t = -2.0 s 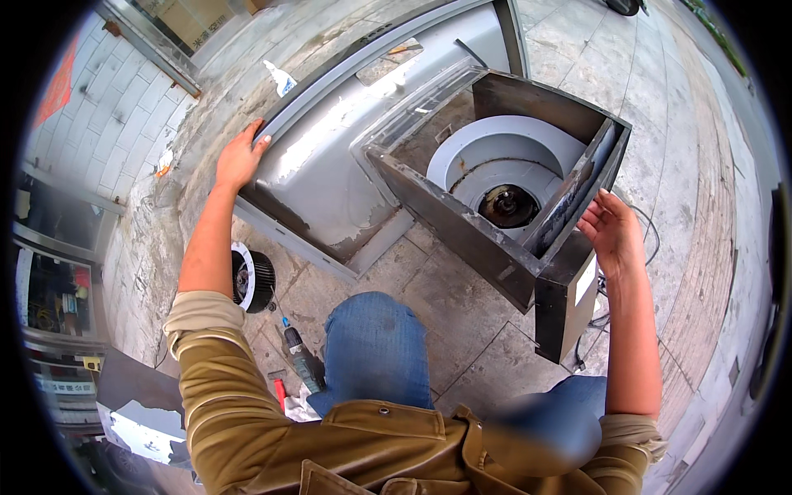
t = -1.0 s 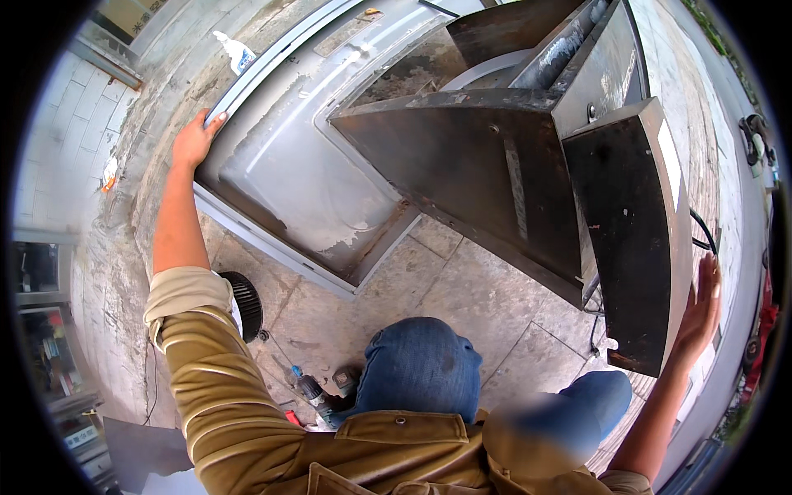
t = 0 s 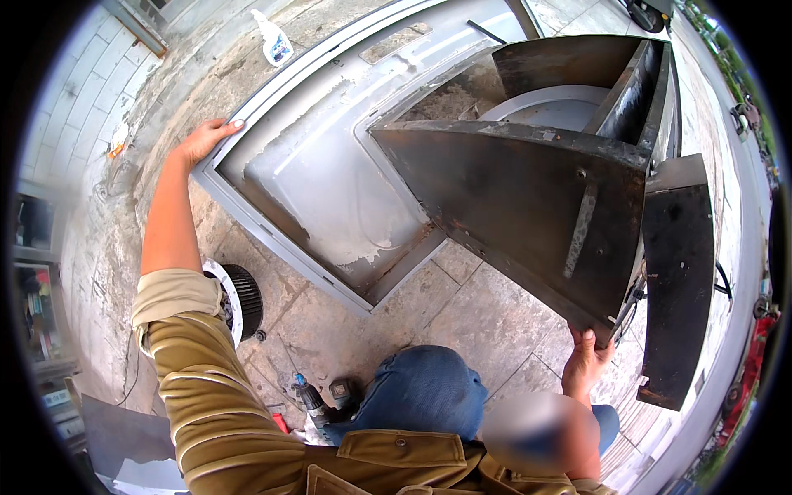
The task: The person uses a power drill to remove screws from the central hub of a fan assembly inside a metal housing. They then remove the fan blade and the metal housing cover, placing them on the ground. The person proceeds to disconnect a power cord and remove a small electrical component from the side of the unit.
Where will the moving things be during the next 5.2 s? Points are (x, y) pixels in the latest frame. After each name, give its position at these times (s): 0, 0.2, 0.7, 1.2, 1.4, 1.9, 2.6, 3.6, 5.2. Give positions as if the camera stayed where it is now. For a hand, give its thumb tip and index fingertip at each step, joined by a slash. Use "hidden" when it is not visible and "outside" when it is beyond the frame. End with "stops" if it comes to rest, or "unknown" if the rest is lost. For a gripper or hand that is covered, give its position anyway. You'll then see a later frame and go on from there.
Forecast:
metal range hood housing: (445, 173) (441, 156) (422, 127) (386, 99) (365, 80) (348, 79) (353, 93) (380, 100) (346, 135)
left hand: (241, 122)/(231, 127) (241, 132)/(234, 139) (238, 152)/(233, 169) (221, 188)/(227, 212) (207, 190)/(214, 217) (217, 231)/(226, 253) (231, 240)/(238, 259) (288, 282)/(294, 299) (273, 286)/(269, 301)
right hand: (587, 329)/(598, 315) (608, 305)/(618, 291) (658, 199)/(656, 193) (666, 78)/(660, 83) (645, 25)/(643, 36) outside outside outside (586, 57)/(586, 68)

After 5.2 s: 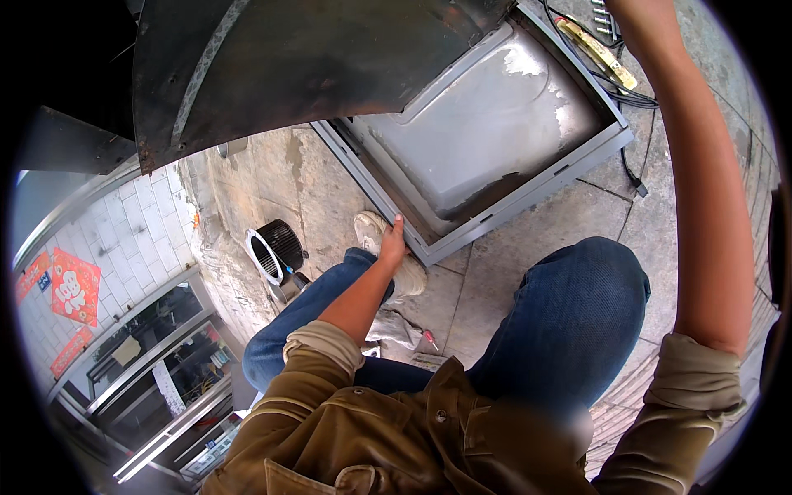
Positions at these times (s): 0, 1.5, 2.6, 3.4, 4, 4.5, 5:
metal range hood housing: (371, 93) (384, 67) (401, 14) stops
push-button switch module with black cable: (608, 20) (608, 20) hidden hidden (229, 358) (283, 189) (293, 109)
left hand: (399, 214)/(401, 222) (398, 213)/(403, 219) (457, 182)/(451, 166) unknown

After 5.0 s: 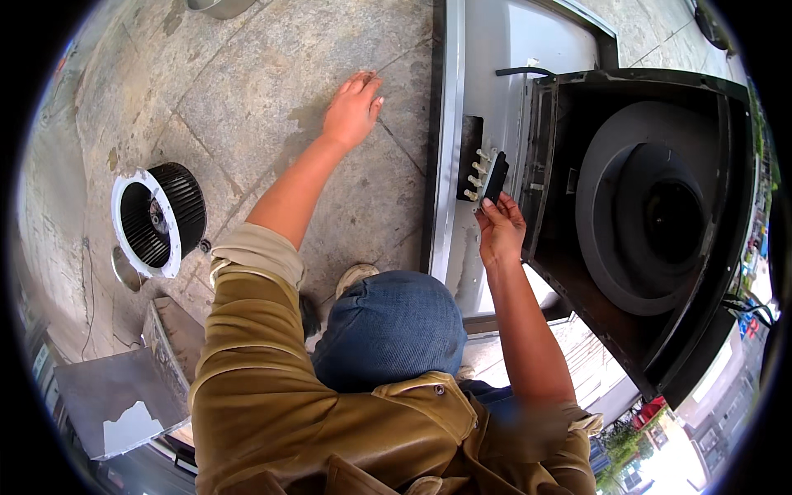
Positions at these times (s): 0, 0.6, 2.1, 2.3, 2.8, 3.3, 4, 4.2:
push-button switch module with black cable: (491, 179) (484, 160) (465, 160) (463, 159) (461, 160) (479, 160) (485, 158) (501, 154)
left hand: (381, 98)/(380, 80) (374, 122)/(379, 104) (366, 121)/(373, 102) (364, 120)/(373, 101) (366, 123)/(373, 103) (376, 124)/(383, 103) unknown
right hand: (485, 203)/(498, 194) (476, 183)/(496, 169) (456, 181)/(469, 166) (456, 178)/(466, 166) (459, 178)/(463, 167) (476, 179)/(478, 170) (484, 179)/(486, 170) (508, 176)/(514, 166)

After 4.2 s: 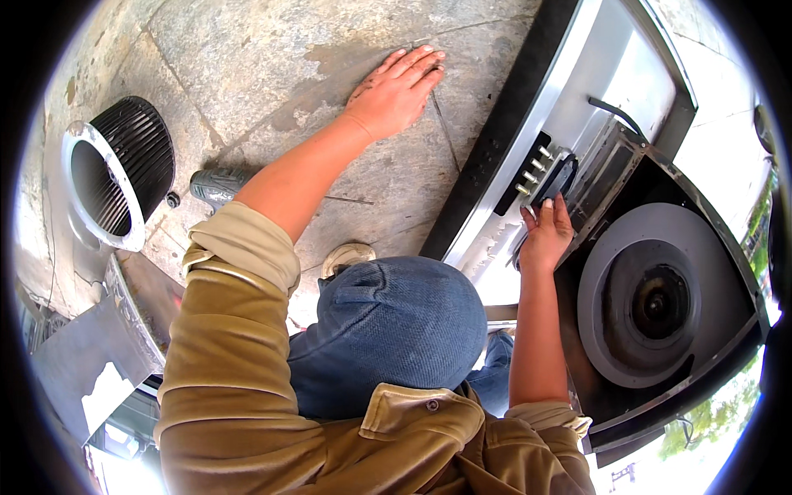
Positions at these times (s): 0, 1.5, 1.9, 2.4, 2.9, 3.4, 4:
push-button switch module with black cable: (546, 176) (531, 182) (524, 174) (519, 175) (564, 203) (554, 193) (549, 193)
right hand: (544, 202)/(552, 190) (541, 181)/(555, 162) (534, 169)/(544, 156) (528, 169)/(537, 157) (576, 194)/(572, 177) (569, 192)/(569, 176) (561, 193)/(570, 186)

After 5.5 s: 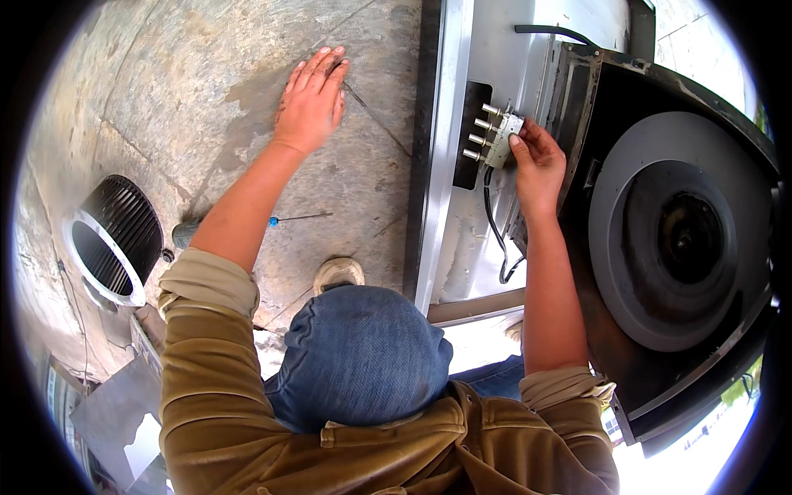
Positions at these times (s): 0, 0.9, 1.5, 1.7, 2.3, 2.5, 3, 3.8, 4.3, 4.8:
push-button switch module with black cable: (499, 137) (519, 157) (519, 183) (517, 185) (510, 191) (512, 191) (513, 187) (479, 137) (480, 145) (485, 150)
left hand: (336, 89)/(346, 62) (397, 111)/(399, 84) (492, 204)/(510, 206) (483, 191)/(506, 199) (477, 189)/(505, 196) (481, 207)/(503, 199) (464, 183)/(484, 187) (352, 101)/(350, 84) (354, 105)/(354, 87) (358, 105)/(357, 86)
right hand: (512, 136)/(521, 120) (535, 151)/(531, 131) (534, 171)/(527, 148) (533, 171)/(529, 149) (526, 178)/(523, 154) (526, 178)/(523, 155) (526, 176)/(524, 154) (491, 131)/(500, 116) (483, 127)/(487, 113) (493, 130)/(499, 116)

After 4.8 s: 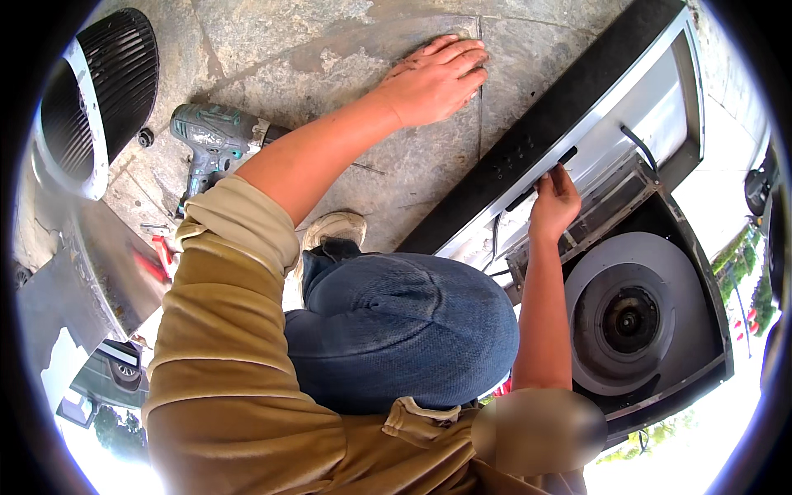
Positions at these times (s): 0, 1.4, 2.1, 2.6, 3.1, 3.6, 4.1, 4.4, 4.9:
push-button switch module with black cable: (535, 186) (536, 189) (532, 184) (526, 164) (517, 151) stops
left hand: (472, 90)/(484, 74) (473, 97)/(487, 76) (466, 90)/(478, 74) (442, 75)/(460, 59) (438, 72)/(458, 55) (439, 69)/(460, 51) (456, 47)/(465, 31) (575, 141)/(580, 120) (494, 189)/(527, 179)
right hand: (546, 173)/(554, 163) (563, 167)/(547, 168) (561, 164)/(535, 160) (537, 174)/(522, 158) (511, 169)/(515, 151) (498, 252)/(498, 235) (484, 323)/(488, 314) (522, 330)/(528, 325) (457, 294)/(468, 296)

